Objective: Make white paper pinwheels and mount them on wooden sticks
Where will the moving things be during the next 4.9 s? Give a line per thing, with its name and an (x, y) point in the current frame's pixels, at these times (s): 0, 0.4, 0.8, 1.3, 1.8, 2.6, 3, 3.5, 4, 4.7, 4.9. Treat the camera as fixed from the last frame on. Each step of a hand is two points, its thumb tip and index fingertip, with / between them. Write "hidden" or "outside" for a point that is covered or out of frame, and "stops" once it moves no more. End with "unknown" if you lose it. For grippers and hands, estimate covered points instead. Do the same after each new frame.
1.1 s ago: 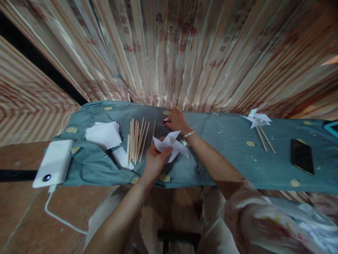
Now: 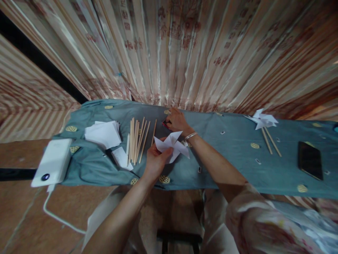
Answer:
white paper pinwheel: (172, 146) (172, 145) (170, 144) (175, 145) (178, 143) (185, 145) (193, 150) (193, 150) (194, 151) stops
metal thumbtack: hidden hidden hidden hidden hidden (207, 150) (195, 153) (195, 153) (196, 153) (196, 155) (196, 156)
left hand: (176, 147)/(170, 138) (176, 146)/(169, 138) (174, 145)/(168, 137) (178, 147)/(172, 139) (181, 145)/(176, 139) (188, 148)/(182, 139) (197, 152)/(192, 145) (197, 153)/(192, 145) (197, 154)/(192, 145) (196, 156)/(192, 145) (196, 157)/(193, 145)
right hand: (168, 123)/(166, 124) (170, 119)/(168, 122) (182, 123)/(178, 124) (197, 155)/(193, 155) (195, 153)/(191, 154) (207, 152)/(206, 153) (197, 155)/(196, 155) (197, 155)/(196, 155) (197, 156)/(196, 155) (197, 157)/(198, 158) (196, 157)/(197, 159)

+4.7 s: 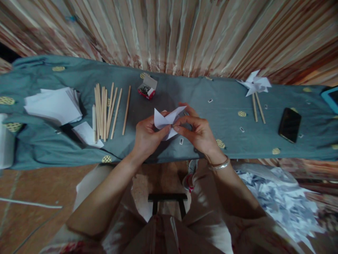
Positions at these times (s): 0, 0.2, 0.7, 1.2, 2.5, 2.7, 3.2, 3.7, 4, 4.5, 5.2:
left hand: (173, 127)/(170, 115) (173, 128)/(170, 115) (172, 129)/(168, 115) (171, 128)/(167, 115) (172, 128)/(168, 124) stops
right hand: (174, 128)/(174, 129) (172, 128)/(174, 130) (170, 128)/(172, 129) (169, 128)/(172, 128) (169, 129)/(170, 124) (170, 129)/(171, 125) (170, 128)/(170, 124) (170, 128)/(171, 123) (169, 128)/(170, 124) (169, 128)/(170, 124) (168, 126)/(167, 124)

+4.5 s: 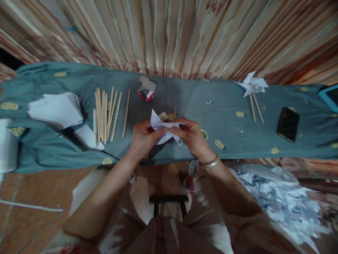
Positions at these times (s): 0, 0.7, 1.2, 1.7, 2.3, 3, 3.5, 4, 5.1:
white paper pinwheel: (167, 128) (167, 126) (164, 124) (163, 124) (168, 125) (178, 135) (181, 160) (175, 168) (168, 152)
wooden stick: (126, 113) (126, 113) (126, 113) (126, 113) (125, 111) (128, 111) (161, 151) (165, 160) (165, 164)
left hand: (169, 128)/(166, 124) (169, 129)/(165, 125) (166, 127)/(163, 122) (166, 126)/(162, 122) (131, 113)/(131, 104) (127, 119)/(128, 110) (163, 159)/(162, 156) (169, 165)/(168, 164) (170, 165)/(168, 162)
right hand: (167, 129)/(169, 126) (167, 128)/(166, 126) (164, 126)/(164, 123) (163, 126)/(163, 122) (169, 126)/(169, 124) (180, 137)/(178, 133) (185, 160)/(183, 158) (179, 165)/(178, 166) (173, 151)/(170, 150)

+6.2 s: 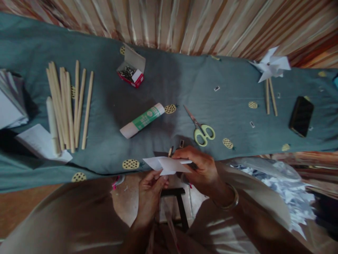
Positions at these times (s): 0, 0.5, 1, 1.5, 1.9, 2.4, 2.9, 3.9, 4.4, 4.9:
white paper pinwheel: (167, 164) (167, 163) (168, 163) (168, 152) (167, 152) (168, 151) (167, 151) (167, 150) (168, 153) (172, 152)
wooden stick: (164, 176) (164, 177) (164, 178) (163, 193) (166, 196) (166, 195) (165, 195) (165, 194) (169, 200) (169, 200)
left hand: (168, 176)/(164, 172) (168, 176)/(163, 171) (167, 176)/(165, 172) (173, 179)/(165, 176) (176, 185)/(166, 177) (176, 184)/(166, 176) (175, 184)/(167, 176) (176, 186)/(166, 175) (176, 194)/(168, 181) (179, 196)/(170, 181)
right hand: (178, 161)/(171, 161) (177, 161)/(171, 160) (176, 160)/(171, 158) (171, 151)/(168, 149) (171, 150)/(173, 151) (170, 149)/(178, 153) (171, 149)/(175, 153) (171, 149)/(176, 151) (168, 151)/(175, 152) (176, 150)/(179, 146)

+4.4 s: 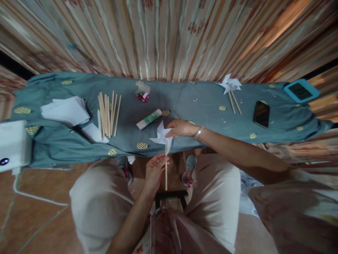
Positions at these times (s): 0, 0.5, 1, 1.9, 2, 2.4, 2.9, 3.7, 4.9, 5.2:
white paper pinwheel: (165, 137) (166, 131) (171, 117) (170, 107) (170, 106) (171, 106) (172, 107) (175, 108) (173, 105) (173, 105)
wooden stick: (166, 164) (166, 160) (169, 146) (167, 132) (167, 132) (168, 131) (169, 132) (170, 133) (168, 130) (169, 130)
metal thumbtack: hidden (167, 131) (172, 117) (170, 107) (170, 106) (171, 106) (172, 107) (175, 108) (173, 105) (173, 105)
left hand: (170, 158)/(166, 156) (171, 154)/(167, 152) (175, 140)/(169, 139) (172, 128)/(168, 127) (172, 128)/(168, 127) (173, 128)/(169, 127) (174, 128)/(170, 127) (175, 129)/(170, 129) (174, 127)/(169, 126) (174, 127)/(169, 126)
right hand: (166, 137)/(169, 137) (167, 128)/(170, 130) (184, 114)/(182, 117) (178, 116)/(180, 121) (177, 116)/(179, 121) (172, 120)/(175, 123) (169, 123)/(171, 125) (189, 107)/(187, 111) (180, 114)/(182, 119) (177, 115)/(181, 121)

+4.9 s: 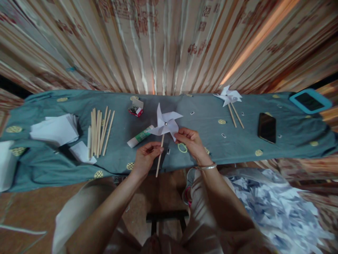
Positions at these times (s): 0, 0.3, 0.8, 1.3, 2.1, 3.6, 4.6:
right hand: (172, 134)/(176, 138) (169, 136)/(175, 140) (166, 139)/(169, 141) (164, 140)/(167, 142) (182, 128)/(183, 135) (178, 131)/(180, 136) (167, 137)/(172, 141)

